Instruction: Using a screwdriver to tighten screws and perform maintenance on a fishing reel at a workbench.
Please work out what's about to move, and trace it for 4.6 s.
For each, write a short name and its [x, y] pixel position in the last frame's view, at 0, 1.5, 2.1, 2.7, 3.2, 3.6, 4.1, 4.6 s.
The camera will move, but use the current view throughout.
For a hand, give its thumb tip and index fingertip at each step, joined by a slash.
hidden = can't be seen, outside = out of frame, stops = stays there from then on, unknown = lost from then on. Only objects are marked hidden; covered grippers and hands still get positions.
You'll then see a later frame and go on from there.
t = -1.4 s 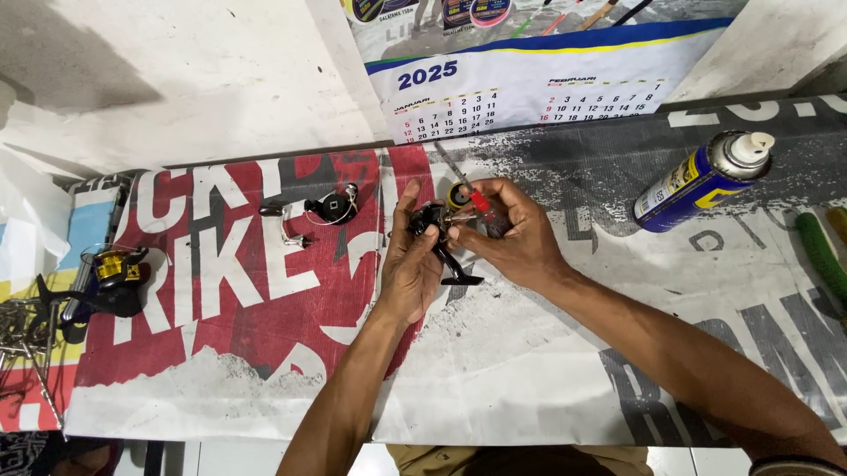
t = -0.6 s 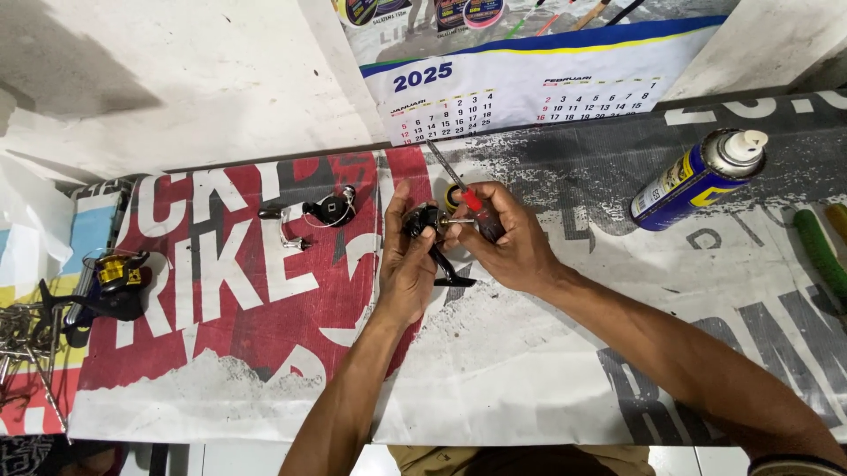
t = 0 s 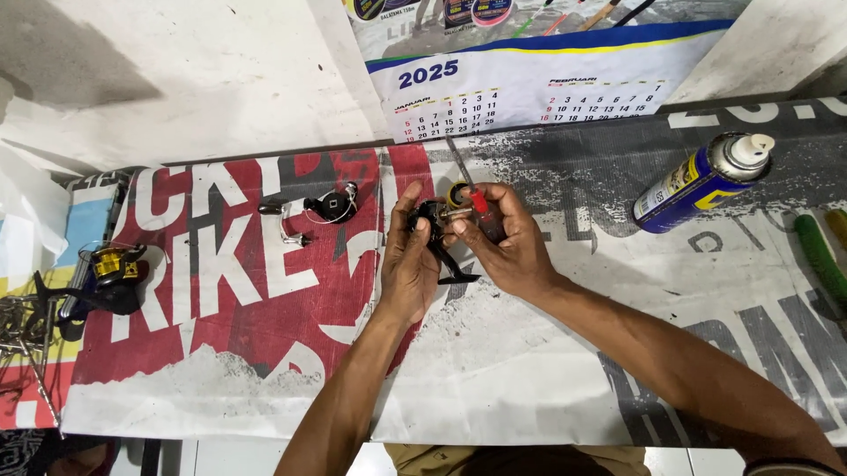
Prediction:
screwdriver with red and clear handle: [476, 198] [478, 210] [467, 233] [455, 244] [523, 236] stops
right hand: [457, 224]/[462, 191] [454, 229]/[483, 183] [457, 236]/[478, 180] [468, 249]/[466, 212] [548, 249]/[533, 225] [543, 247]/[532, 221] stops

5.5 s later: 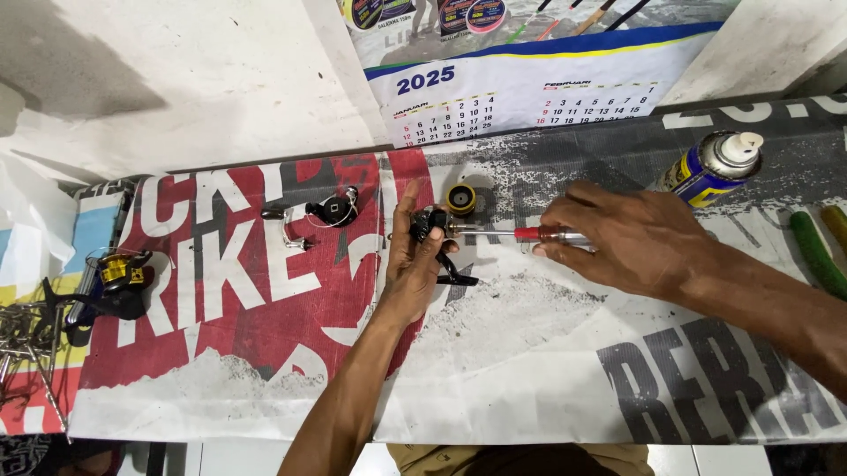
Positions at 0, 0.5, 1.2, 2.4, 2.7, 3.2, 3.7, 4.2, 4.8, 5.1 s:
left hand: [438, 231]/[415, 184] [438, 232]/[414, 183] [433, 232]/[409, 183] [435, 234]/[405, 183] [436, 235]/[404, 183] stops
right hand: [550, 248]/[548, 225] [546, 248]/[542, 228] [542, 257]/[545, 223] [535, 257]/[542, 227] [533, 246]/[546, 239] [532, 260]/[540, 222] [539, 254]/[541, 232] [539, 255]/[537, 231] [540, 248]/[541, 221] [536, 262]/[536, 234]

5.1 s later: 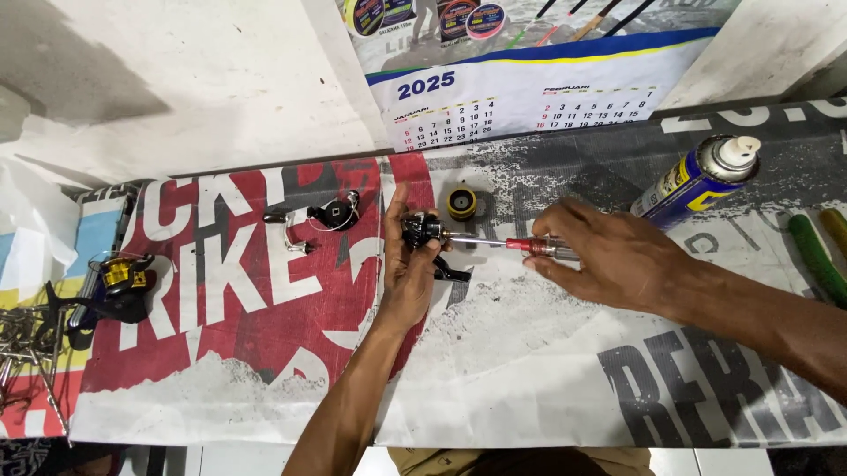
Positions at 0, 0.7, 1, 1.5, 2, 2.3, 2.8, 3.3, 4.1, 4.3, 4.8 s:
screwdriver with red and clear handle: [516, 245] [513, 242] [514, 253] [515, 253] [511, 245] [515, 252] [497, 295] [491, 307] [481, 319] [486, 307] [481, 300]
left hand: [432, 240]/[398, 188] [430, 241]/[399, 189] [432, 243]/[401, 189] [434, 246]/[406, 192] [432, 242]/[405, 192] [435, 246]/[407, 191] [405, 232]/[387, 187] [406, 236]/[401, 188] stops
right hand: [536, 264]/[536, 236] [536, 249]/[534, 243] [533, 265]/[520, 252] [532, 266]/[514, 258] [531, 254]/[521, 247] [528, 250]/[523, 256] [521, 306]/[509, 291] [516, 304]/[497, 296] [507, 312]/[493, 302] [511, 309]/[486, 293] [502, 305]/[495, 298]

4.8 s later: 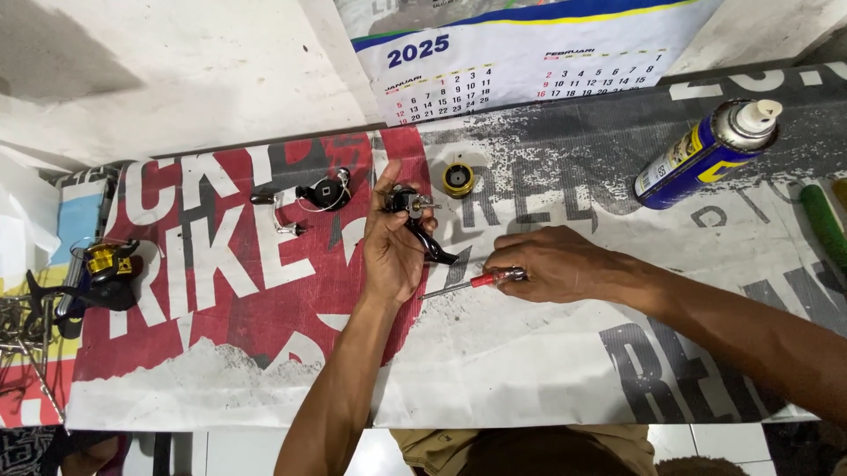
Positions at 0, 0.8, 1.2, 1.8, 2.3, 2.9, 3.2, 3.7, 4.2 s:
screwdriver with red and clear handle: [479, 282] [503, 258] [502, 263] [504, 260] [499, 264] [502, 268] [505, 244] [509, 233] [514, 229]
tiny metal screw: hidden hidden hidden hidden hidden hidden [498, 283] [493, 273] [491, 267]
right hand: [501, 286]/[494, 278] [504, 286]/[502, 283] [504, 287]/[499, 283] [505, 291]/[499, 281] [505, 289]/[497, 283] [506, 292]/[495, 285] [505, 277]/[503, 276] [505, 273]/[501, 267] [504, 270]/[501, 258]

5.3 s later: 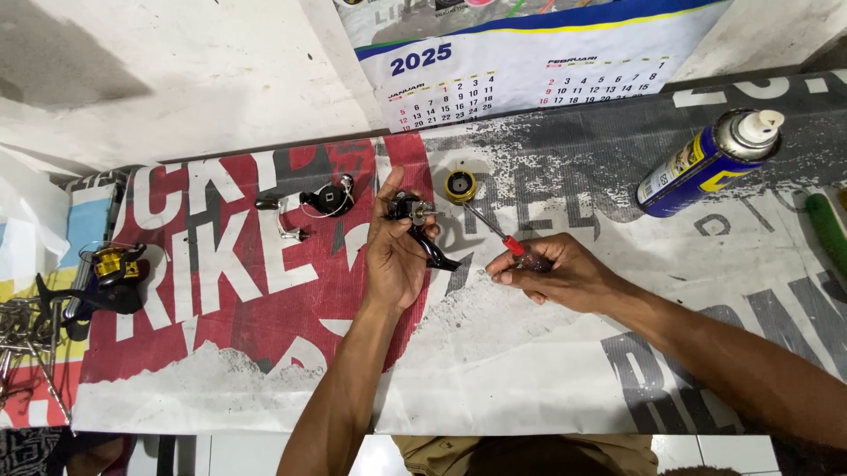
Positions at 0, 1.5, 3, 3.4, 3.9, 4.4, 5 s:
black fishing reel body: [409, 214] [429, 217] stops
screwdriver with red and clear handle: [510, 243] [449, 222] [451, 214] [454, 208] [452, 224] [453, 234] [458, 221]
left hand: [407, 222]/[395, 171] [439, 236]/[413, 177] [437, 231]/[411, 174] [440, 235]/[417, 172] [442, 231]/[413, 174] [443, 232]/[411, 174] [442, 230]/[404, 174]
right hand: [502, 282]/[492, 270] [470, 231]/[464, 199] [469, 232]/[463, 200] [469, 231]/[465, 201] [468, 242]/[471, 209] stops

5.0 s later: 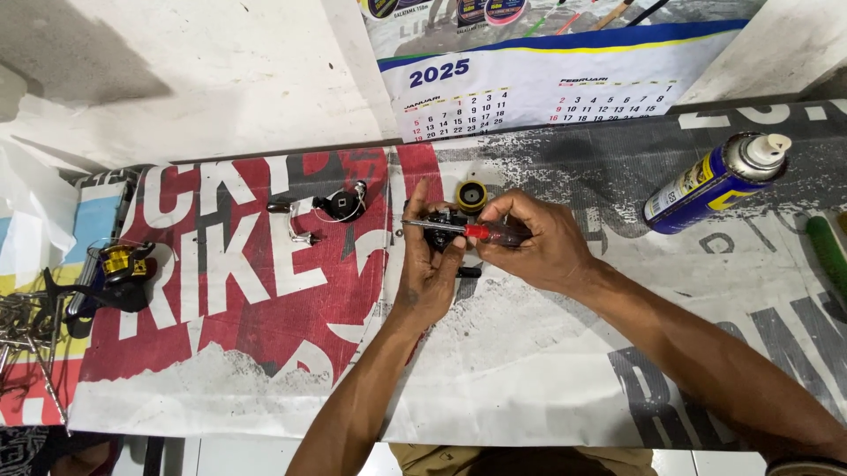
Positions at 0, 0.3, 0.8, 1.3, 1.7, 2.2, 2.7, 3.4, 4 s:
screwdriver with red and clear handle: [471, 231] [471, 231] [473, 226] [472, 226] [498, 211] [532, 228] stops
left hand: [456, 239]/[420, 183] [455, 240]/[419, 184] [470, 249]/[421, 182] [471, 245]/[418, 183] [458, 236]/[404, 179] stops
right hand: [478, 247]/[485, 220] [479, 244]/[485, 220] [485, 248]/[481, 222] [486, 246]/[481, 223] [522, 232]/[518, 202] [556, 247]/[548, 212] stops

